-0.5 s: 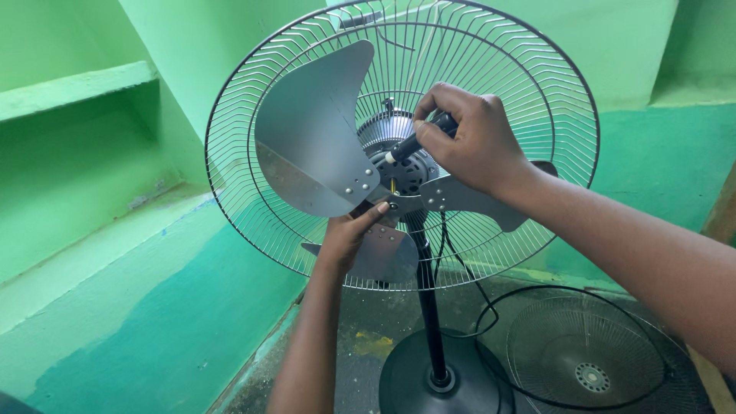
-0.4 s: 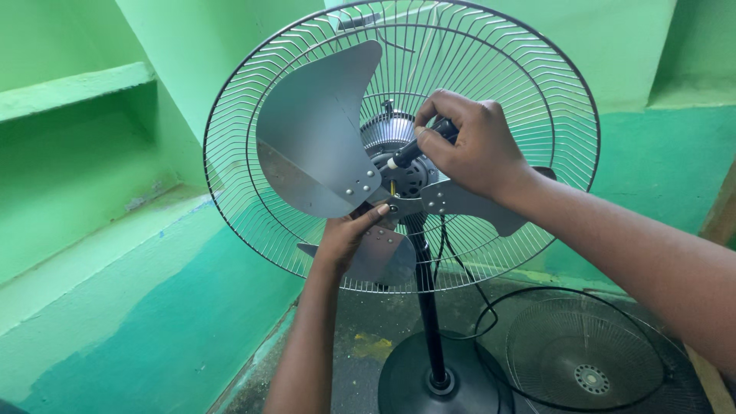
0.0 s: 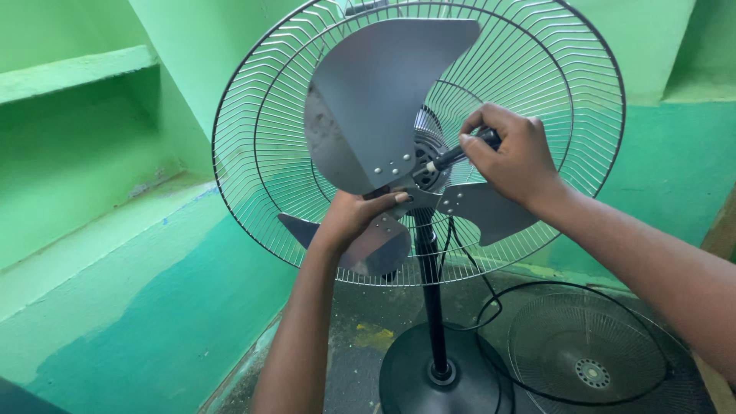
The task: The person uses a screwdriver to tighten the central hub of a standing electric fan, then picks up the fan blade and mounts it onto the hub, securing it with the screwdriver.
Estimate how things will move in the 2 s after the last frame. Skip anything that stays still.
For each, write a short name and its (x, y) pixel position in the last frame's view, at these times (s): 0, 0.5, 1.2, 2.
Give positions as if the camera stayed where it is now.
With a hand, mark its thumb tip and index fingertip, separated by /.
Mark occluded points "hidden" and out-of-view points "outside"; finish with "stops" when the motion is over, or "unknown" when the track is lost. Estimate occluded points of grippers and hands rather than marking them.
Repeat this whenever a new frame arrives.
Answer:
black-handled screwdriver: (455, 154) (463, 195) (466, 205) (524, 179)
three-bladed metal fan blade: (393, 193) (408, 191) (410, 192) (401, 190)
left hand: (403, 203)/(393, 182) (412, 196)/(401, 183) stops
right hand: (466, 137)/(466, 135) (462, 185)/(463, 190) (462, 202)/(457, 207) (538, 189)/(546, 173)

